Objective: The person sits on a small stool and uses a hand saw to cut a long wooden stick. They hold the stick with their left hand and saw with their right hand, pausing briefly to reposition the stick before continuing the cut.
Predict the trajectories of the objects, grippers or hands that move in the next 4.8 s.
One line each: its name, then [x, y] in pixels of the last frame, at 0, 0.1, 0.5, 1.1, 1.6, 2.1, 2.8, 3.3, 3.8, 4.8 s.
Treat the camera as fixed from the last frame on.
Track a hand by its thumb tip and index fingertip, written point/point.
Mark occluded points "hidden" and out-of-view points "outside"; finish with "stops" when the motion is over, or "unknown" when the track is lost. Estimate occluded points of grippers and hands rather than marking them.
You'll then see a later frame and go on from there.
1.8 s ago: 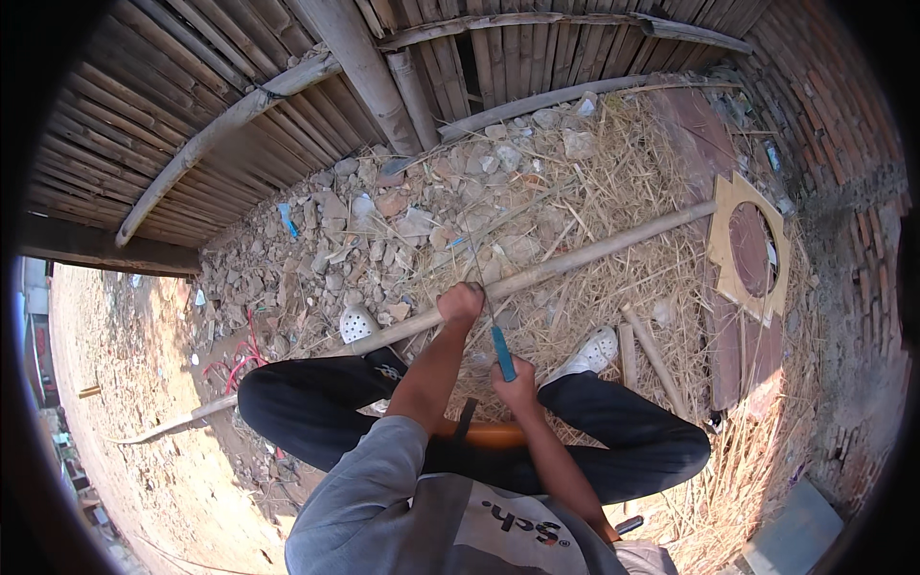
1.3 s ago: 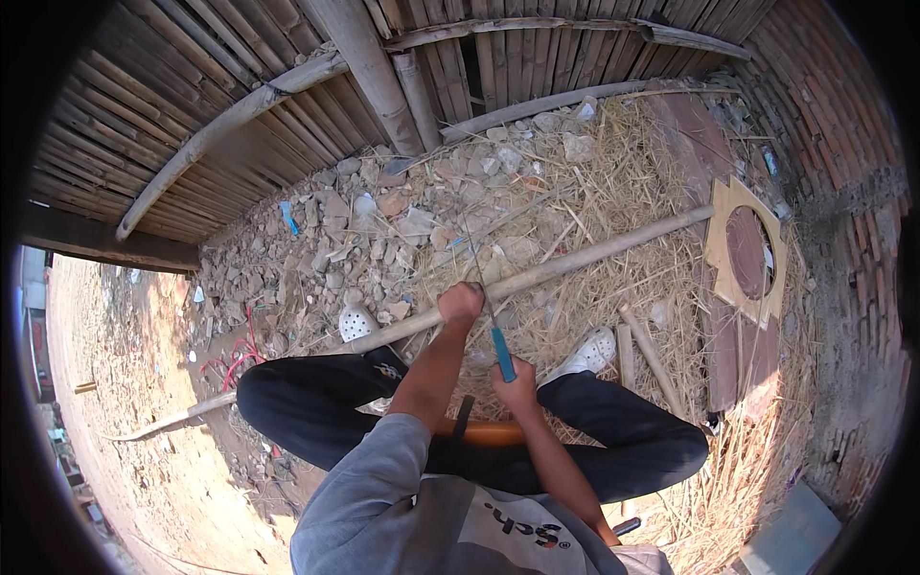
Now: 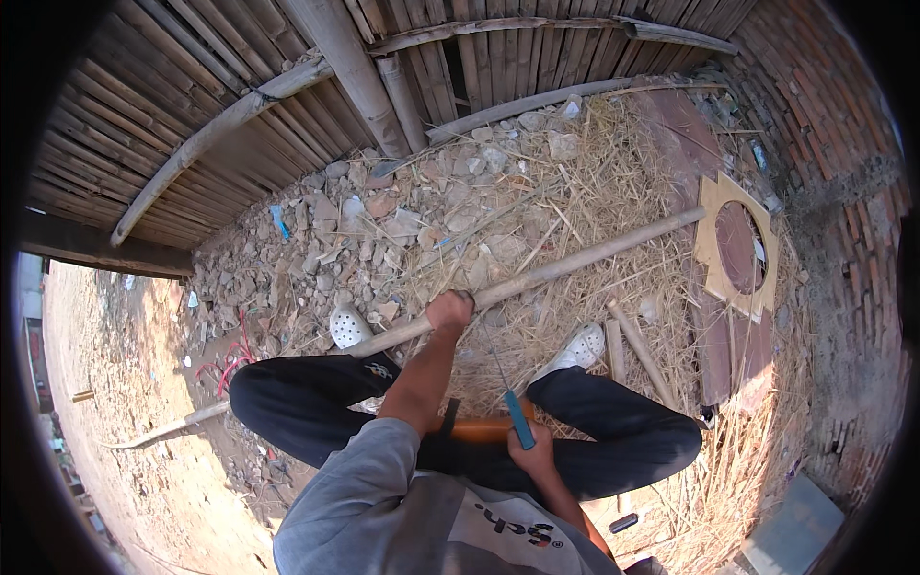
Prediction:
hand saw with teal handle: [502, 371] [498, 341] [497, 361] [501, 377] [486, 343] [485, 354] [464, 329] [386, 431] [404, 409] [480, 369]
long wooden stick: [471, 303] [475, 300] [469, 295] [464, 317] [455, 309] [455, 302] [451, 317] [380, 390] [395, 368] [445, 317]
left hand: [464, 293]/[456, 303] [466, 289]/[459, 299] [460, 285]/[452, 296] [438, 311]/[425, 323] [440, 323]/[423, 317] [430, 320]/[424, 309] [427, 336]/[421, 324] [360, 404]/[357, 389] [377, 385]/[372, 370] [426, 336]/[421, 323]
right hand: [511, 423]/[514, 423] [505, 395]/[508, 396] [509, 421]/[512, 423] [507, 429]/[508, 431] [503, 410]/[504, 412] [493, 415]/[495, 417] [482, 403]/[488, 407] [403, 486]/[410, 490] [419, 465]/[424, 469] [495, 432]/[497, 436]

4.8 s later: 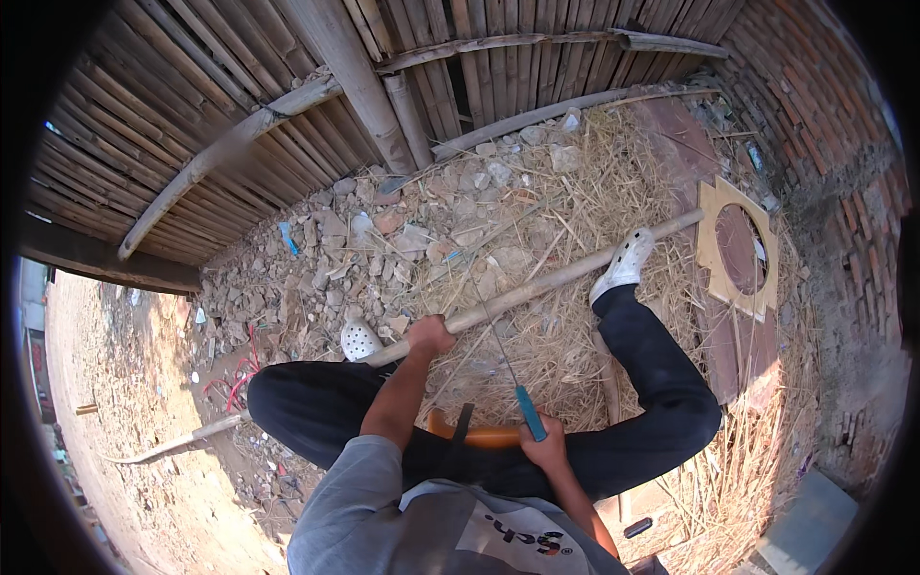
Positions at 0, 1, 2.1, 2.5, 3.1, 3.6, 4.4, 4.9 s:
hand saw with teal handle: [507, 362] [433, 408] [384, 409] [370, 368] [437, 332] [434, 344] [443, 356] [486, 383]
long wooden stick: [467, 319] [414, 336] [369, 320] [365, 308] [406, 277] [398, 277] [415, 276] [421, 285]
left hand: [449, 337]/[443, 326] [397, 359]/[393, 343] [354, 347]/[351, 331] [350, 327]/[347, 314] [386, 293]/[385, 284] [380, 295]/[379, 284] [400, 297]/[391, 286] [404, 303]/[398, 292]
right hand: [523, 421]/[525, 425] [446, 477]/[457, 482] [394, 480]/[411, 484] [377, 448]/[389, 453] [452, 404]/[457, 408] [452, 423]/[461, 426] [457, 456]/[472, 458] [511, 473]/[522, 476]

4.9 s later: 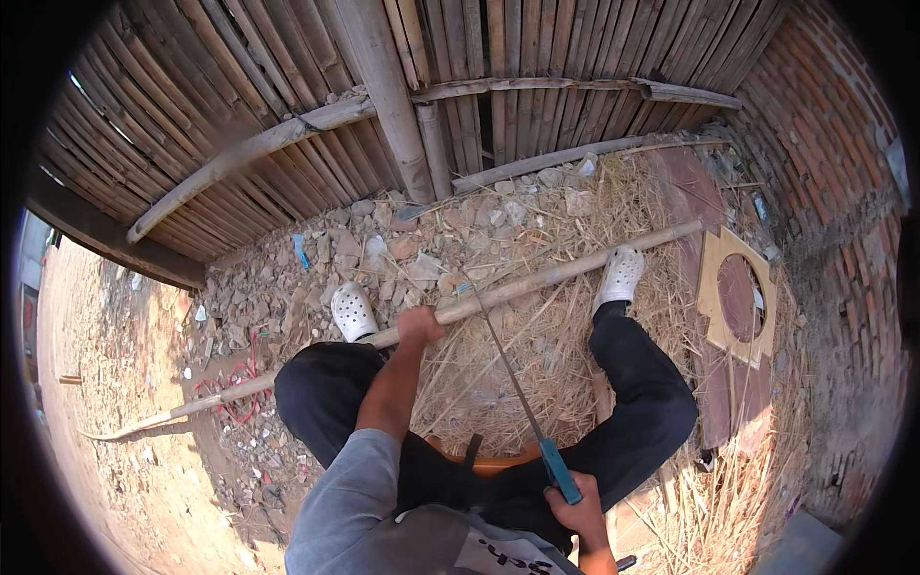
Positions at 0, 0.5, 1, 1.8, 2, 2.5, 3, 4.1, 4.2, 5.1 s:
hand saw with teal handle: [526, 405] [500, 386] [488, 364] [503, 389] [481, 298] [458, 356] [474, 316] [476, 378] [473, 380] [483, 362]
long wooden stick: [456, 312] [446, 300] [445, 314] [454, 315] [452, 301] [440, 295] [445, 299] [430, 301] [429, 303] [437, 291]
left hand: [438, 327]/[432, 316] [428, 321]/[424, 309] [424, 331]/[420, 320] [436, 331]/[431, 321] [435, 318]/[430, 309] [425, 314]/[422, 304] [428, 316]/[423, 306] [413, 317]/[409, 307] [411, 318]/[408, 309] [419, 308]/[416, 298]
right hand: [544, 486]/[554, 489] [510, 455]/[519, 462] [501, 440]/[506, 447] [512, 458]/[520, 464] [492, 374]/[498, 382] [462, 442]/[475, 445] [480, 390]/[486, 396] [486, 463]/[496, 468] [485, 471]/[495, 476] [495, 453]/[505, 456]

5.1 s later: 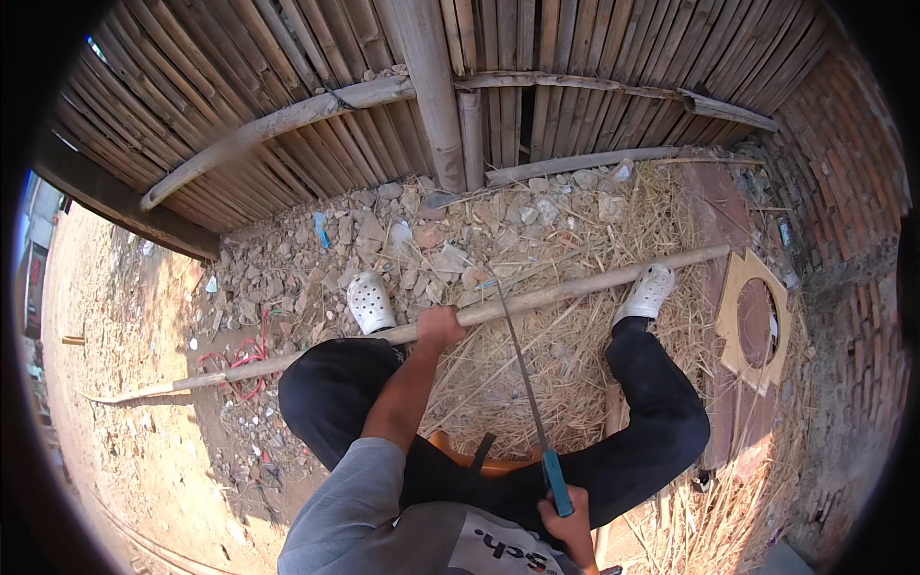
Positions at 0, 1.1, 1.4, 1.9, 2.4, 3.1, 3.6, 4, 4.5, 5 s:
hand saw with teal handle: [535, 408] [509, 380] [525, 447] [552, 464] [527, 422] [530, 377] [526, 400] [516, 376] [522, 386] [513, 404]
long wooden stick: [477, 313] [465, 330] [469, 332] [482, 346] [480, 321] [486, 323] [480, 326] [476, 323] [476, 308] [469, 324]
left hand: [458, 331]/[454, 318] [444, 346]/[440, 334] [449, 349]/[444, 336] [462, 361]/[458, 348] [460, 336]/[454, 324] [464, 342]/[459, 330] [459, 341]/[455, 330] [458, 333]/[453, 322] [457, 325]/[452, 315] [448, 340]/[445, 328]
right hand: [541, 502]/[551, 506] [510, 461]/[520, 467] [526, 540]/[537, 545] [559, 547]/[565, 550] [524, 511]/[533, 515] [533, 456]/[538, 460] [526, 479]/[533, 485] [514, 450]/[522, 458] [522, 462]/[531, 467] [511, 483]/[517, 484]

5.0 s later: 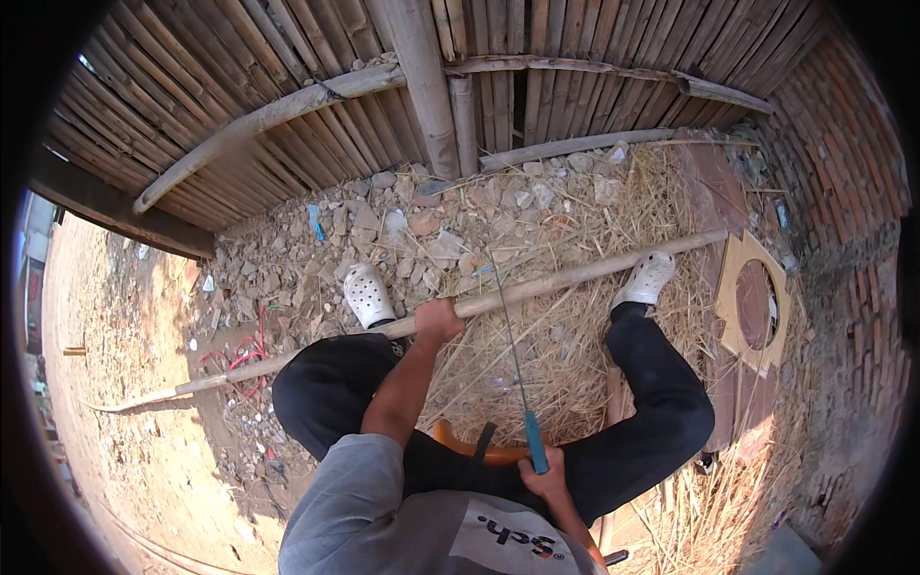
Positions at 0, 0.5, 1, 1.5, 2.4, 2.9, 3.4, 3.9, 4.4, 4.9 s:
hand saw with teal handle: [520, 379] [517, 385] [508, 371] [510, 360] [525, 398] [525, 397] [528, 365] [519, 324] [508, 292] [512, 297]
right hand: [521, 457]/[527, 459] [516, 460]/[523, 465] [508, 443]/[515, 449] [511, 436]/[518, 439] [527, 470]/[536, 473] [528, 475]/[537, 479] [529, 437]/[538, 443] [520, 386]/[526, 392] [502, 349]/[508, 354] [513, 354]/[520, 361]

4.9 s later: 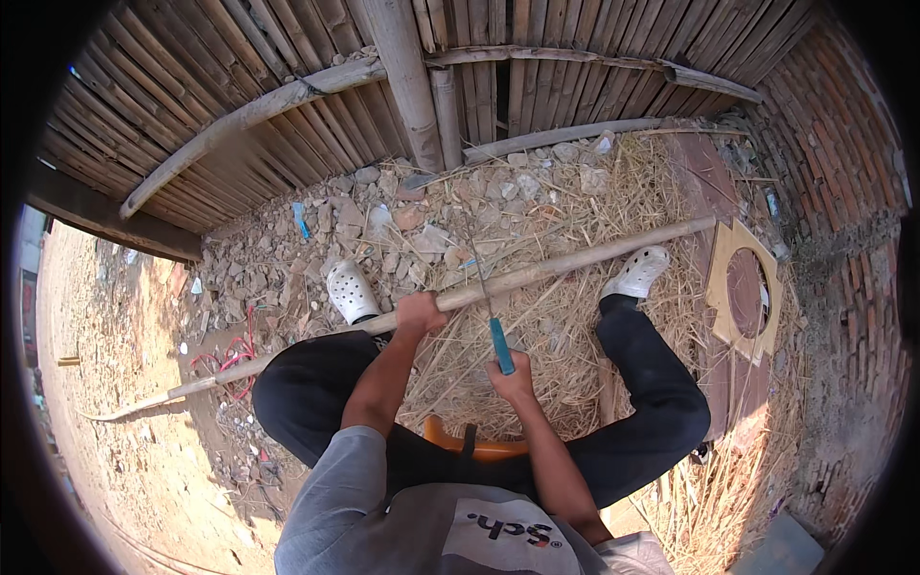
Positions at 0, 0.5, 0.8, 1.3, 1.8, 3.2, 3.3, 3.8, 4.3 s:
hand saw with teal handle: [489, 303] [484, 295] [500, 363] [499, 351] [500, 359] [480, 352] [488, 356] [498, 391] [520, 369]
long wooden stick: [457, 298] [454, 300] [453, 306] [455, 299] [452, 308] [446, 303] [445, 308] [450, 324] [465, 305]
left hand: [439, 320]/[433, 308] [436, 317]/[431, 303] [435, 324]/[430, 310] [438, 317]/[434, 305] [435, 325]/[430, 311] [428, 322]/[423, 310] [427, 325]/[424, 314] [432, 343]/[427, 326] [445, 321]/[435, 310]
right hand: [493, 365]/[500, 372] [484, 358]/[491, 364] [504, 439]/[513, 443] [508, 427]/[514, 433] [504, 427]/[508, 431] [498, 419]/[509, 423] [501, 420]/[513, 424] [510, 475]/[513, 477] [527, 439]/[528, 444]

